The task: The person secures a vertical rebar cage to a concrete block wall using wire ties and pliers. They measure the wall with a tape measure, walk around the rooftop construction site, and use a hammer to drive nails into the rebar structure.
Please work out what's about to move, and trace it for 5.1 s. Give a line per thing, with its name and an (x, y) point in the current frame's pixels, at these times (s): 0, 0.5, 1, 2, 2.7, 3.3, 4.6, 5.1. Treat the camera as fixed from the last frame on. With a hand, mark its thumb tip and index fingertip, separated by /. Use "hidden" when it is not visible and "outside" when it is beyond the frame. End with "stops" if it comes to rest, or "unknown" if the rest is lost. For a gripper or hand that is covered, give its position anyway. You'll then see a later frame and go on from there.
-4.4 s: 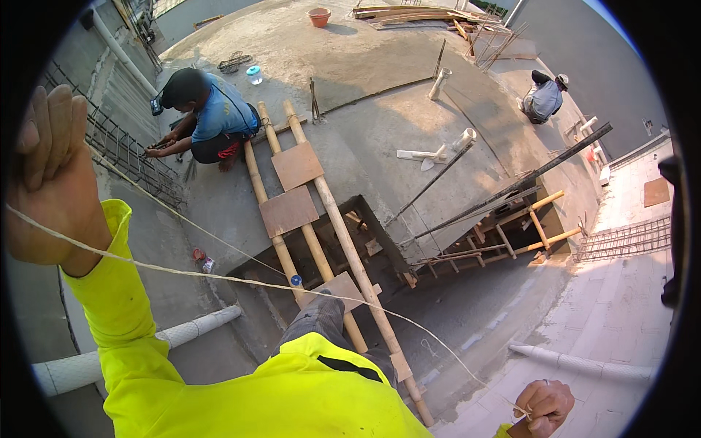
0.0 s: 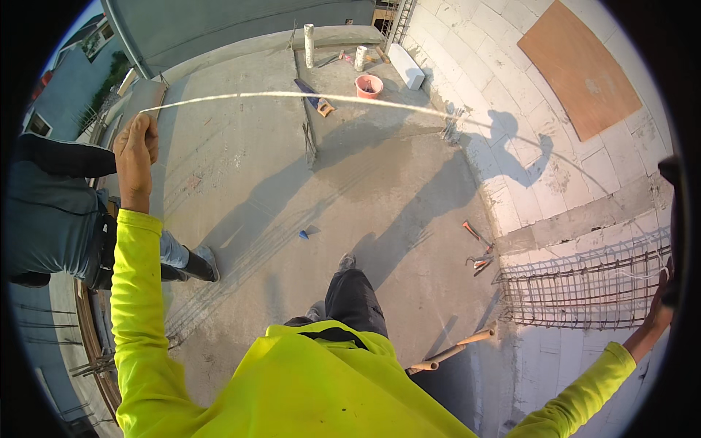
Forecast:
white string line: (318, 95) (364, 112) (411, 68) (459, 50) (402, 18) (377, 20) (362, 42) (361, 65)
short wooden stick: (328, 59) (328, 59) (328, 59) (328, 59) (328, 59) (328, 59) (328, 59) (346, 40)
left hand: (140, 118)/(152, 136) (137, 180)/(138, 180) (286, 129)/(278, 119) (306, 176)/(299, 181) (380, 22)/(382, 24) (363, 40)/(361, 40) (356, 39)/(358, 40) (369, 46)/(370, 48)
right hand: (668, 242)/(668, 236) (497, 94)/(498, 100) (438, 56)/(440, 62) (480, 37)/(481, 38) (419, 14)/(418, 17) (383, 6)/(383, 7) (344, 44)/(343, 45) (349, 43)/(350, 42)

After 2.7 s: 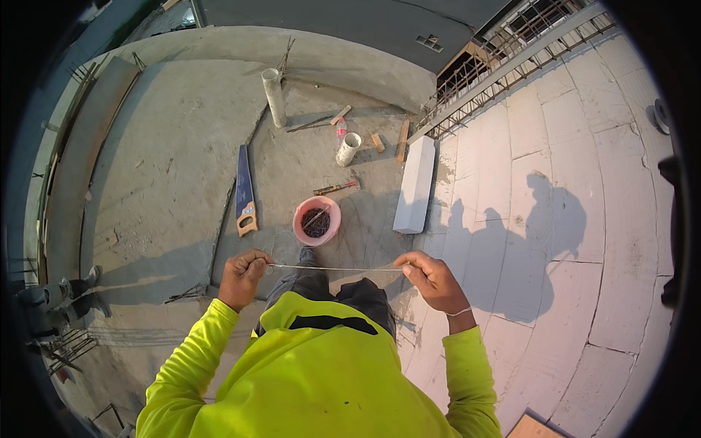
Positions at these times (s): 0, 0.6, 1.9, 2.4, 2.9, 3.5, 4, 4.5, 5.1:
white string line: (334, 268) (318, 185) (350, 137) (315, 191) (336, 137) (333, 222) (366, 254) (393, 292) (399, 296)
short wooden stick: (341, 114) (341, 114) (341, 114) (357, 98) (359, 158) (325, 249) (364, 239) (378, 295) (380, 306)
left hand: (262, 263)/(270, 267) (250, 243)/(248, 239) (323, 143)/(327, 146) (305, 205)/(305, 209) (345, 163)/(347, 160) (310, 250)/(310, 238) (397, 239)/(354, 272) (406, 285)/(392, 296) (404, 307)/(397, 315)
right hand: (401, 274)/(394, 273) (370, 135)/(371, 136) (345, 106)/(343, 107) (358, 105)/(362, 102) (364, 158)/(349, 145) (347, 206)/(341, 204) (366, 240)/(361, 245) (400, 274)/(395, 275) (406, 260)/(401, 261)

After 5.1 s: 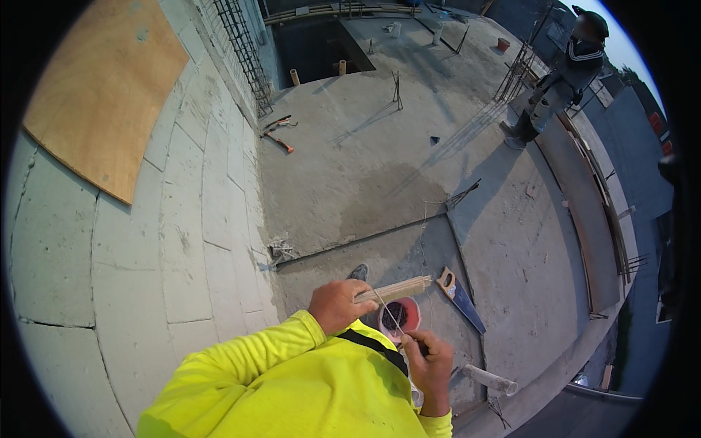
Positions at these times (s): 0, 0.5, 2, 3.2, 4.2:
white string line: (386, 309) (393, 298) (433, 312) (430, 297) (395, 270)
short wooden stick: (392, 291) (404, 302) (434, 329) (417, 334) (409, 276)
left hand: (374, 302)/(367, 290) (386, 306)/(382, 297) (418, 305)/(416, 293) (401, 304)/(398, 295) (389, 271)/(385, 263)
right hand: (404, 342)/(407, 339) (419, 321)/(422, 316) (446, 317)/(447, 310) (451, 287)/(451, 279) (431, 291)/(432, 280)

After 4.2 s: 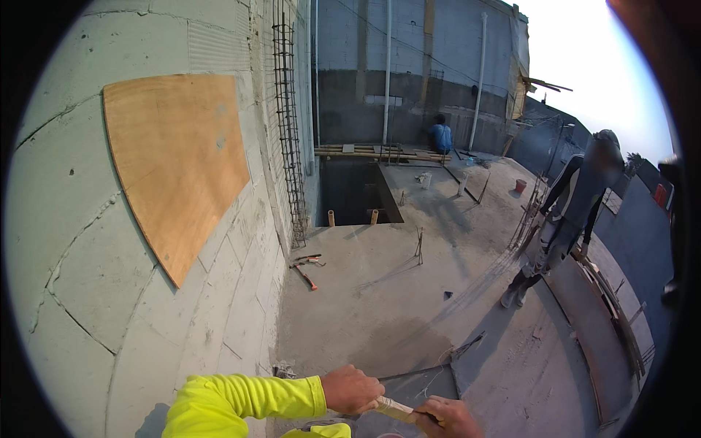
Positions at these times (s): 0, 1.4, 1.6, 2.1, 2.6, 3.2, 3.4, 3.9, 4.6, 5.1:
white string line: (383, 404) (386, 384) (390, 357) (402, 341) (414, 267) (407, 227) (414, 219) (406, 179) (377, 157) (344, 147)
short wooden stick: (394, 410) (403, 388) (399, 358) (414, 351) (424, 263) (412, 228) (422, 217) (409, 178) (378, 160) (349, 141)
left hand: (378, 404)/(376, 398) (376, 389)/(376, 388) (375, 368)/(373, 366) (391, 324)/(392, 329) (412, 279)/(407, 281) (400, 232)/(398, 234) (402, 212)/(402, 217) (400, 177)/(397, 180) (375, 160)/(369, 162) (346, 143)/(342, 147)
right hand: (410, 421)/(412, 414) (409, 404)/(409, 403) (407, 386)/(406, 384) (421, 316)/(420, 316) (437, 286)/(434, 287) (426, 231)/(424, 231) (413, 202)/(414, 204) (405, 169)/(406, 171) (388, 155)/(386, 155) (355, 159)/(352, 162)

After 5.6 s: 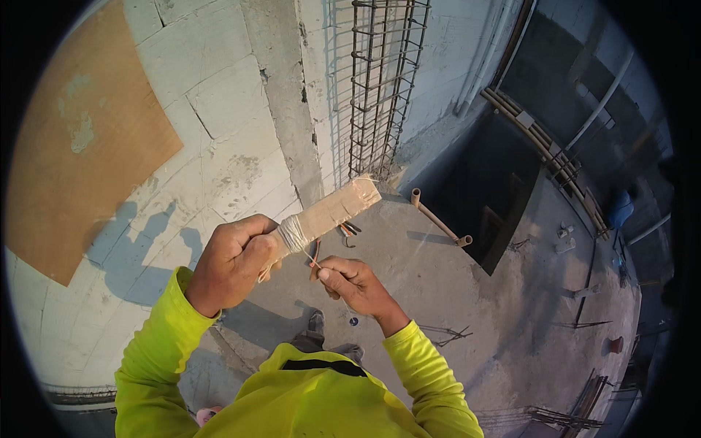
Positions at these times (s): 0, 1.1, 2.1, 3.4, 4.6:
white string line: (292, 234) (245, 248) (294, 201) (273, 211) (314, 247)
short wooden stick: (320, 220) (256, 250) (307, 198) (279, 208) (315, 245)
blue plumb bob: (354, 321) (290, 208) (355, 176) (313, 191) (320, 243)
left hand: (281, 253)/(277, 258) (236, 254)/(231, 254) (280, 198)/(283, 210) (273, 214)/(274, 225) (315, 248)/(317, 254)
right hand: (318, 280)/(316, 279) (276, 245)/(283, 243) (310, 198)/(315, 201) (295, 219)/(293, 219) (322, 250)/(325, 242)

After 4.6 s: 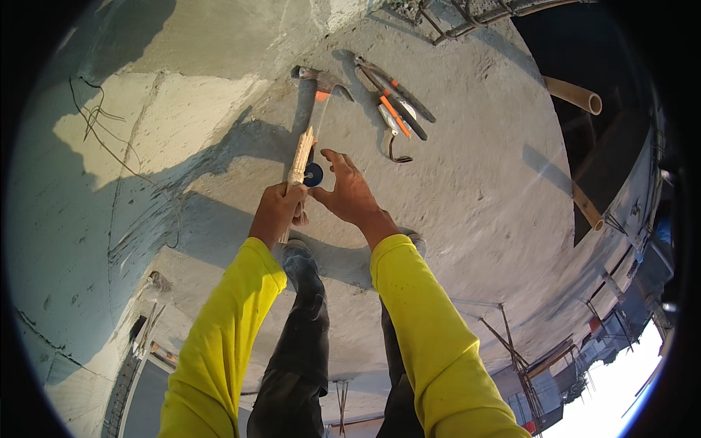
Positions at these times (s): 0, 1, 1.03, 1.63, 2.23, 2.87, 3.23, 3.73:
white string line: (296, 177) (276, 184) (276, 184) hidden hidden hidden hidden hidden
short wooden stick: (298, 173) (278, 181) (278, 181) (278, 181) (278, 181) hidden hidden hidden
blue plumb bob: (312, 174) (295, 137) (295, 137) (295, 137) hidden hidden hidden hidden
left hand: (298, 186)/(305, 199) (270, 253)/(261, 241) (272, 270)/(265, 259) (349, 431)/(362, 425) outside outside outside outside
right hand: (320, 182)/(329, 150) (360, 211)/(366, 191) (366, 223)/(370, 203) (533, 368)/(537, 353) (229, 425)/(228, 419) (202, 428)/(203, 422) (201, 427)/(202, 424) (202, 415)/(203, 411)

